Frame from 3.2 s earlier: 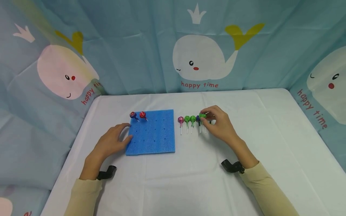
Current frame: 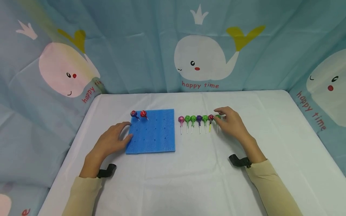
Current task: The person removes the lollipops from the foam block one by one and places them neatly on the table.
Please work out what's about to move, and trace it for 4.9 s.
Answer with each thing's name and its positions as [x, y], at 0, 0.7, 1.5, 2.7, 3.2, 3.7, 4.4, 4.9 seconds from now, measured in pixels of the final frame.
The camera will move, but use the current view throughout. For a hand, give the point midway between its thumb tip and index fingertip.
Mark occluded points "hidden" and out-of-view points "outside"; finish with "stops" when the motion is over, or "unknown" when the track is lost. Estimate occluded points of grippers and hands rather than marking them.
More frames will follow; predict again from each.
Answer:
right hand: [212, 115] [192, 114] [164, 114] [138, 115] [136, 115] [137, 115] [137, 114] [138, 110]

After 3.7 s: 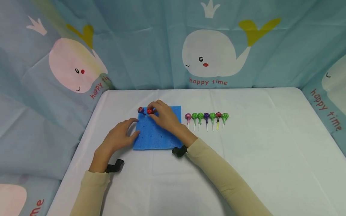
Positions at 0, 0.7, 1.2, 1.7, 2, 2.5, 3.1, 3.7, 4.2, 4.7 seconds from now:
red lollipop: [150, 112] [150, 110] [151, 108] [157, 108] [159, 109] [168, 109] [185, 114] [198, 116] [208, 113] [216, 110]
right hand: [144, 112] [145, 111] [145, 107] [151, 108] [154, 109] [164, 108] [181, 114] [193, 116] [204, 113] [213, 110]

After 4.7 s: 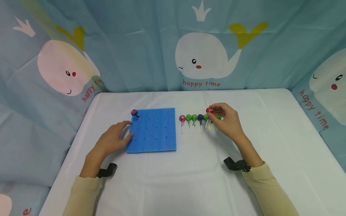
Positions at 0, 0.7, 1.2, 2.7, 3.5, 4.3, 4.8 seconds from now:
red lollipop: [210, 112] [218, 111] [224, 111] [225, 117] stops
right hand: [206, 111] [215, 110] [221, 110] [223, 116] [225, 113] [208, 109] [189, 109]

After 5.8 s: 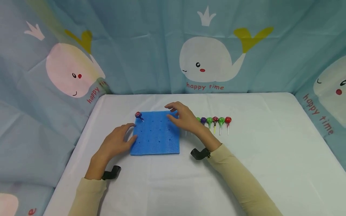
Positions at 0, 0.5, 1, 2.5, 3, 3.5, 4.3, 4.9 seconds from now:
purple lollipop: [139, 115] [139, 115] [139, 115] [139, 117] [137, 116] [140, 116] [154, 118] [178, 118]
right hand: [162, 112] [149, 114] [139, 116] [133, 119] [132, 118] [134, 117] [148, 120] [173, 118]

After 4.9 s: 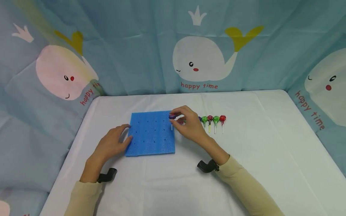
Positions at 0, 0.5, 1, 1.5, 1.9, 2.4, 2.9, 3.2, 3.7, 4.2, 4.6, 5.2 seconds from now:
purple lollipop: [172, 118] [186, 116] [199, 117] [205, 119] [208, 117] [213, 116] [222, 115] [226, 114] [231, 115] [231, 117] stops
right hand: [167, 117] [181, 116] [195, 117] [201, 119] [205, 117] [210, 117] [218, 114] [223, 113] [228, 114] [228, 116] stops

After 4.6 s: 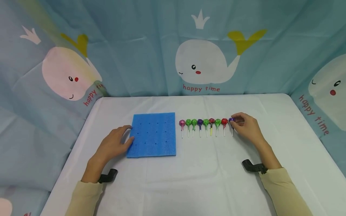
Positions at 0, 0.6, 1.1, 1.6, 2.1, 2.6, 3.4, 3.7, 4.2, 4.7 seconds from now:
right hand: [230, 120] [229, 121] [229, 120] [231, 118] [232, 116] [232, 116] [234, 115] stops

